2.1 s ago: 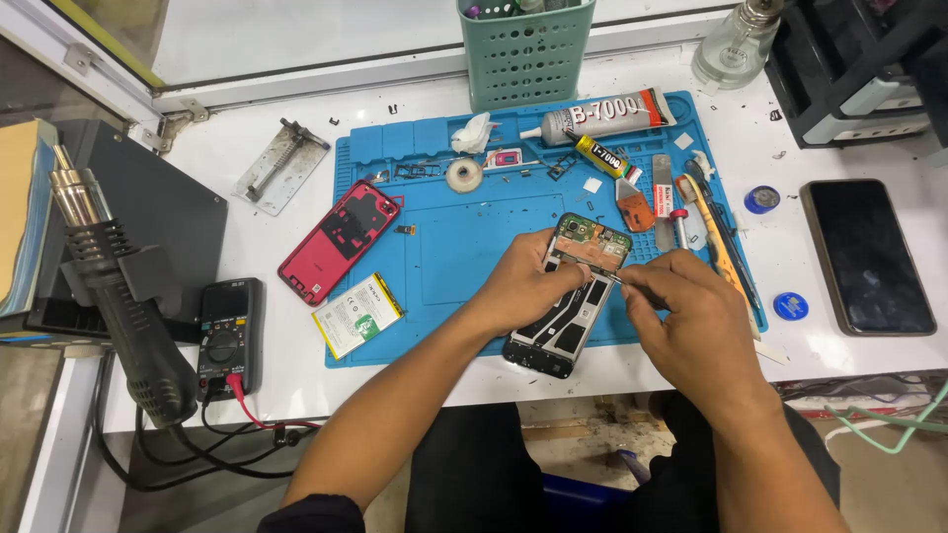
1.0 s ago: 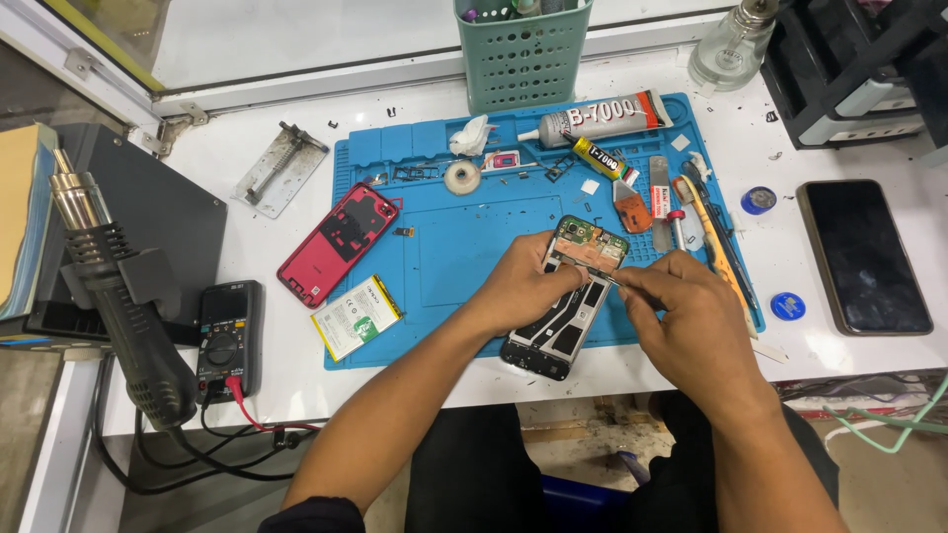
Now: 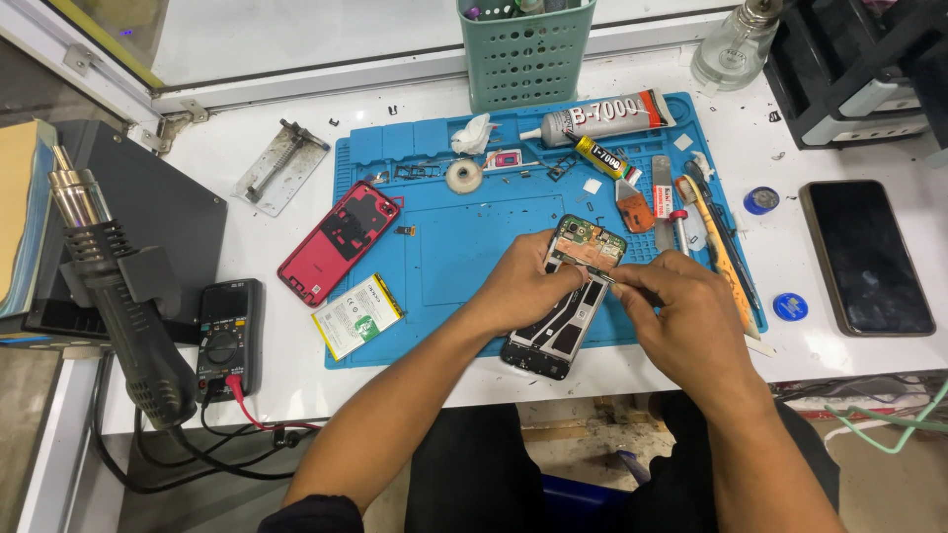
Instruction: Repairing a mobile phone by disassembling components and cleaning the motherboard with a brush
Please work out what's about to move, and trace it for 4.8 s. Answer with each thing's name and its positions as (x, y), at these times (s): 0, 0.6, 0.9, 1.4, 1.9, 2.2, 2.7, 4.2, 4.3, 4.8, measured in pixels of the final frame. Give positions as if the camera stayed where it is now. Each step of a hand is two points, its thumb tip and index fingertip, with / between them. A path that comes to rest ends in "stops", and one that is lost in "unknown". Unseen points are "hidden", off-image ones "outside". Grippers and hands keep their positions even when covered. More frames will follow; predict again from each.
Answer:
metal tweezers: (670, 303) (651, 296) (652, 297) (650, 295) (652, 294) (652, 292) (654, 287) (644, 295) stops

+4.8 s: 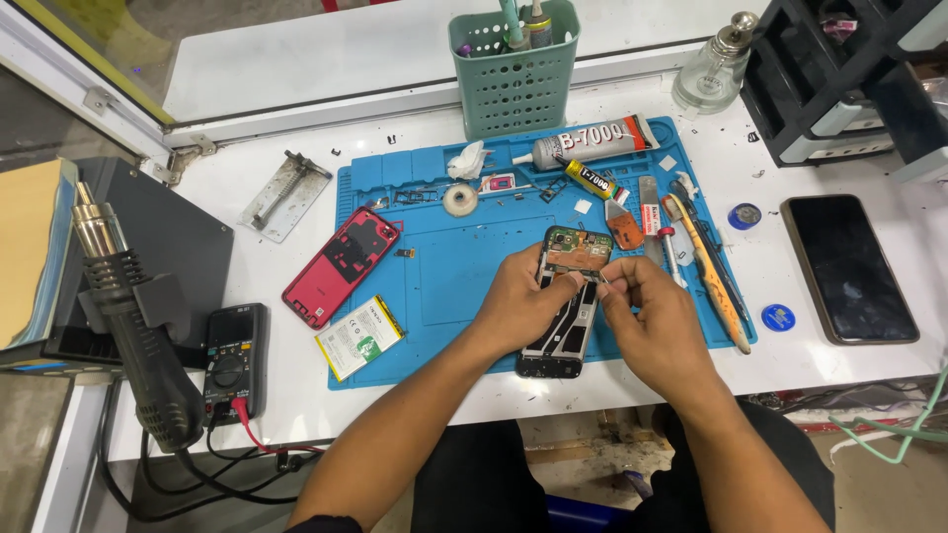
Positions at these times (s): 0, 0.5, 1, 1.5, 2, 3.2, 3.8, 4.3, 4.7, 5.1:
metal tweezers: (634, 306) hidden hidden hidden hidden hidden hidden (647, 293) (646, 296) (629, 322)
left hand: (578, 266)/(587, 274) (579, 260)/(587, 269) (578, 259)/(587, 267) (582, 263)/(588, 272) (581, 258)/(588, 264) (582, 261)/(588, 270) (582, 259)/(586, 271) (562, 251)/(567, 257) (569, 256)/(571, 262) (560, 247)/(560, 253)
right hand: (609, 289)/(604, 280) (605, 279)/(603, 269) (600, 279)/(599, 267) (618, 270)/(614, 259) (609, 280)/(607, 259) (603, 277)/(603, 258) (608, 275)/(605, 259) (621, 278)/(604, 262) (611, 276)/(599, 280) (585, 307)/(570, 301)

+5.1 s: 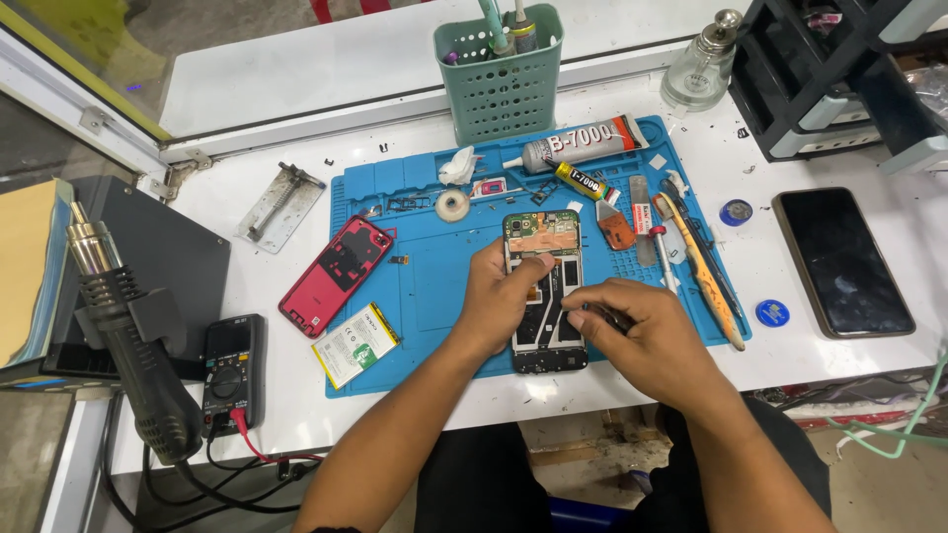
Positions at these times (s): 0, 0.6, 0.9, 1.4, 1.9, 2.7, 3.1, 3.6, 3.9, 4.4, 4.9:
metal tweezers: (619, 321) (632, 317) (625, 311) (626, 300) (625, 297) (626, 299) stops
left hand: (549, 249)/(549, 255) (537, 235)/(536, 241) (540, 237)/(538, 244) (560, 252)/(559, 260) (564, 255)/(564, 267) (567, 258)/(561, 276) (565, 257)/(564, 274) (566, 265)/(560, 284) (569, 270)/(563, 287) (570, 273)/(564, 290) (566, 271)/(566, 282)
right hand: (575, 308)/(560, 303) (600, 294)/(594, 278) (604, 287)/(586, 262) (598, 281)/(591, 261) (601, 279)/(594, 261) (597, 283)/(592, 266) (595, 285)/(589, 269) (595, 290)/(588, 272) (597, 291)/(587, 273) (602, 296)/(589, 278) (603, 292)/(594, 271)

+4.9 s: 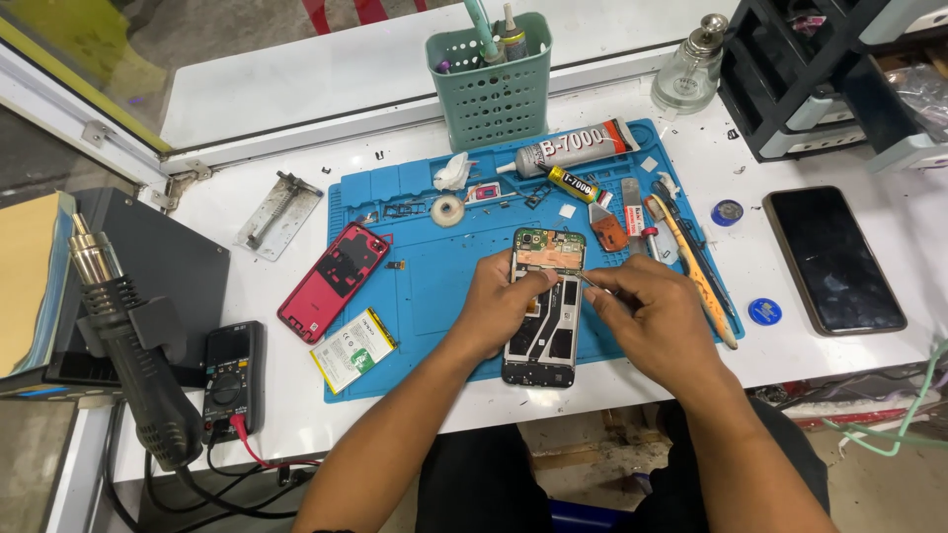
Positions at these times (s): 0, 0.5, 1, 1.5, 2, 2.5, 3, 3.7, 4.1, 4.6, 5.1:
metal tweezers: (625, 299) (625, 303) (625, 304) (629, 305) (632, 302) (631, 301) (642, 301) (661, 294) (655, 299) (646, 308) (639, 307)

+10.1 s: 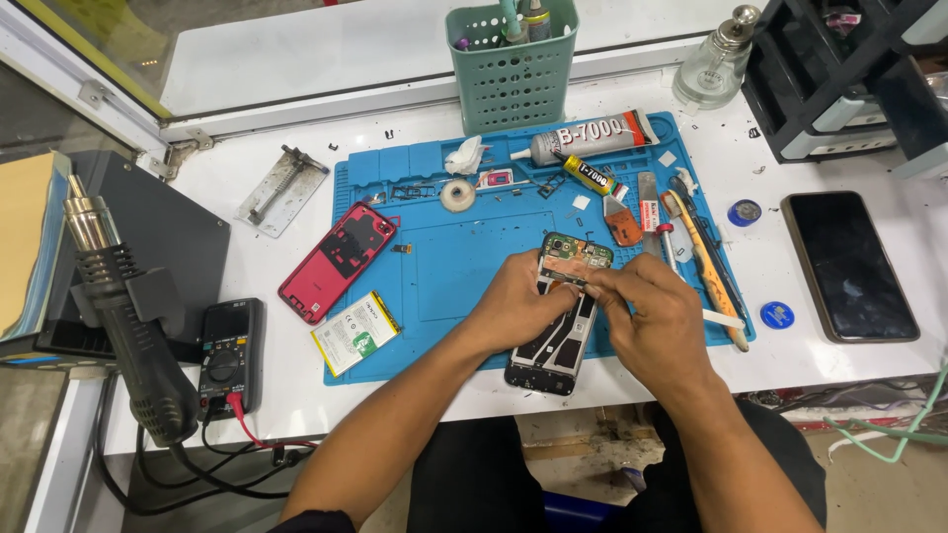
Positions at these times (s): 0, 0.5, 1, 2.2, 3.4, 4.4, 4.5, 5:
metal tweezers: (659, 303) (656, 298) (655, 297) (661, 298) (674, 314) (688, 322) (691, 325) (646, 371)
right hand: (594, 280)/(586, 276) (593, 276)/(584, 275) (595, 279)/(584, 274) (606, 282)/(587, 279) (608, 289)/(599, 287) (632, 284)/(623, 289) (640, 283)/(629, 286) (604, 361)/(621, 384)

